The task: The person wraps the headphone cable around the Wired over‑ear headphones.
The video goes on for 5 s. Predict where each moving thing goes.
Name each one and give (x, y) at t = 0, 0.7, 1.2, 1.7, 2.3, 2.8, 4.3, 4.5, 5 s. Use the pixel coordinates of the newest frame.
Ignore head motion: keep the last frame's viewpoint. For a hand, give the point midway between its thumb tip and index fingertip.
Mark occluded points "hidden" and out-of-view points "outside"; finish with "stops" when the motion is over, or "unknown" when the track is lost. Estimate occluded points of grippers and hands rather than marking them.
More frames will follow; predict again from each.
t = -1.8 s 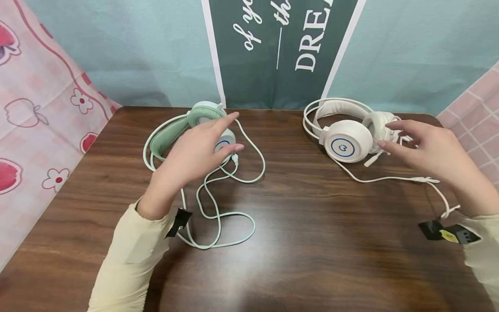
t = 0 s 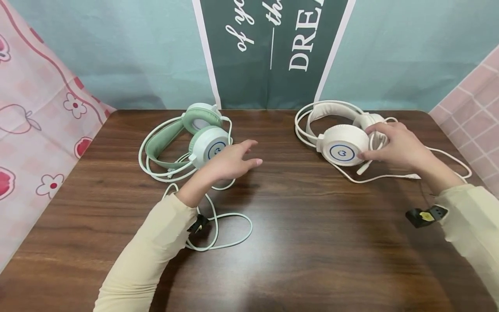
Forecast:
white wired over-ear headphones: (341, 133) (318, 167) (306, 173) stops
left hand: (265, 151) (259, 149) (266, 154) (264, 161) (262, 166) (263, 184) (260, 189) (261, 194) (262, 199)
right hand: (370, 145) (361, 181) (349, 187) (349, 179) (350, 167) (354, 171) (362, 171) stops

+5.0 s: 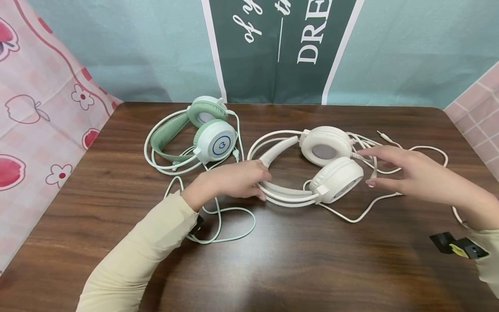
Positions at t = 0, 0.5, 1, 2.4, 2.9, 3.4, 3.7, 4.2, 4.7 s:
white wired over-ear headphones: (312, 166) (309, 165) (305, 159) (305, 154) (295, 154) (264, 139) (262, 138) (265, 146) (290, 163)
left hand: (266, 195) (257, 181) (252, 168) (240, 162) (227, 166) (203, 157) (202, 156) (205, 163) (226, 173)
right hand: (373, 172) (372, 171) (372, 170) (386, 155) (383, 157) (397, 170) (399, 170) (393, 161) (387, 134)

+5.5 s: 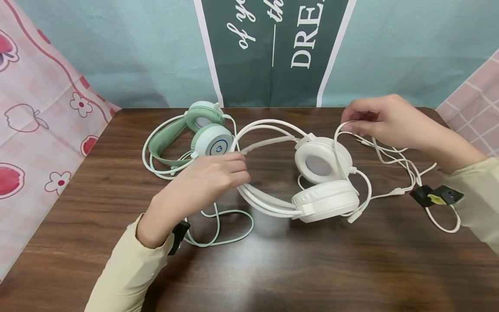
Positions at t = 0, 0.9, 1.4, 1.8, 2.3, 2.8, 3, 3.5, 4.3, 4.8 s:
white wired over-ear headphones: (302, 173) (314, 177) (319, 182) (321, 181) (320, 168) (296, 145) (282, 139) (272, 132) (276, 123) (283, 104)
left hand: (241, 179) (254, 183) (257, 187) (255, 185) (244, 179) (229, 169) (223, 166) (217, 163) (226, 165) (250, 153)
right hand: (353, 128) (333, 129) (333, 135) (337, 136) (354, 137) (375, 141) (381, 143) (385, 143) (366, 154) (359, 161)

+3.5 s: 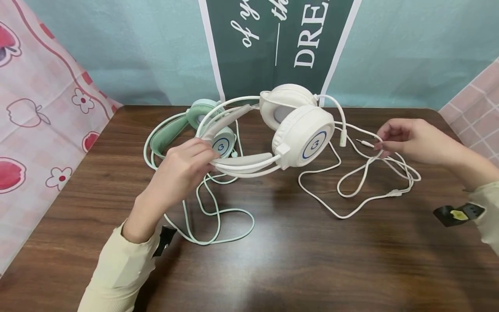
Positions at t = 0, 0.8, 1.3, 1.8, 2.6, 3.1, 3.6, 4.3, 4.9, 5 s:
white wired over-ear headphones: (274, 131) (279, 122) (287, 103) (296, 116) (300, 112) (301, 114) (300, 116) (293, 127) (284, 127) (285, 126)
left hand: (219, 162) (228, 163) (253, 152) (265, 148) (271, 141) (276, 141) (275, 143) (268, 153) (260, 153) (260, 153)
right hand: (388, 144) (369, 155) (362, 161) (363, 164) (357, 170) (353, 167) (355, 161) (363, 152) (374, 138) (373, 136)

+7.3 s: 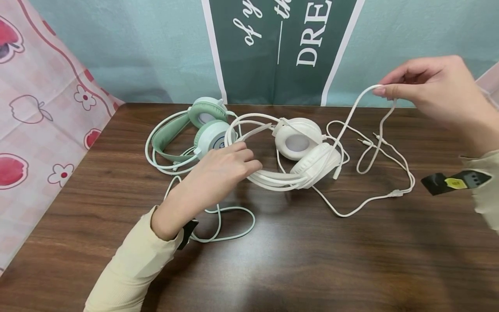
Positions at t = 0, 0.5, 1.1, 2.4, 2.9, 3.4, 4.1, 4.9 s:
white wired over-ear headphones: (290, 153) (289, 152) (304, 156) (321, 174) (324, 170) (311, 154) (286, 126) (270, 105)
left hand: (255, 172) (257, 171) (262, 175) (268, 184) (256, 177) (245, 166) (226, 151) (220, 145)
right hand: (389, 88) (376, 74) (372, 91) (339, 124) (346, 133) unknown

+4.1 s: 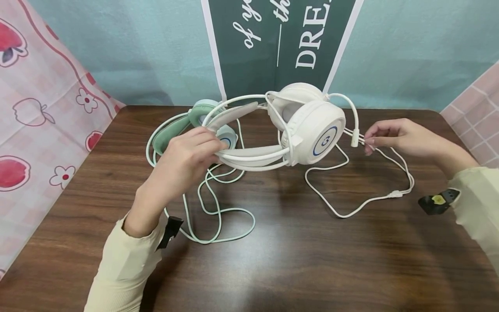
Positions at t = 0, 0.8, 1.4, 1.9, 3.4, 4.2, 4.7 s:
white wired over-ear headphones: (285, 127) (269, 107) (271, 103) (267, 100) (275, 120) (289, 132) (296, 144)
left hand: (226, 153) (220, 146) (235, 144) (242, 137) (250, 148) (262, 161) (265, 168)
right hand: (376, 142) (378, 161) (363, 165) (356, 172) (350, 147) (347, 130) (345, 137)

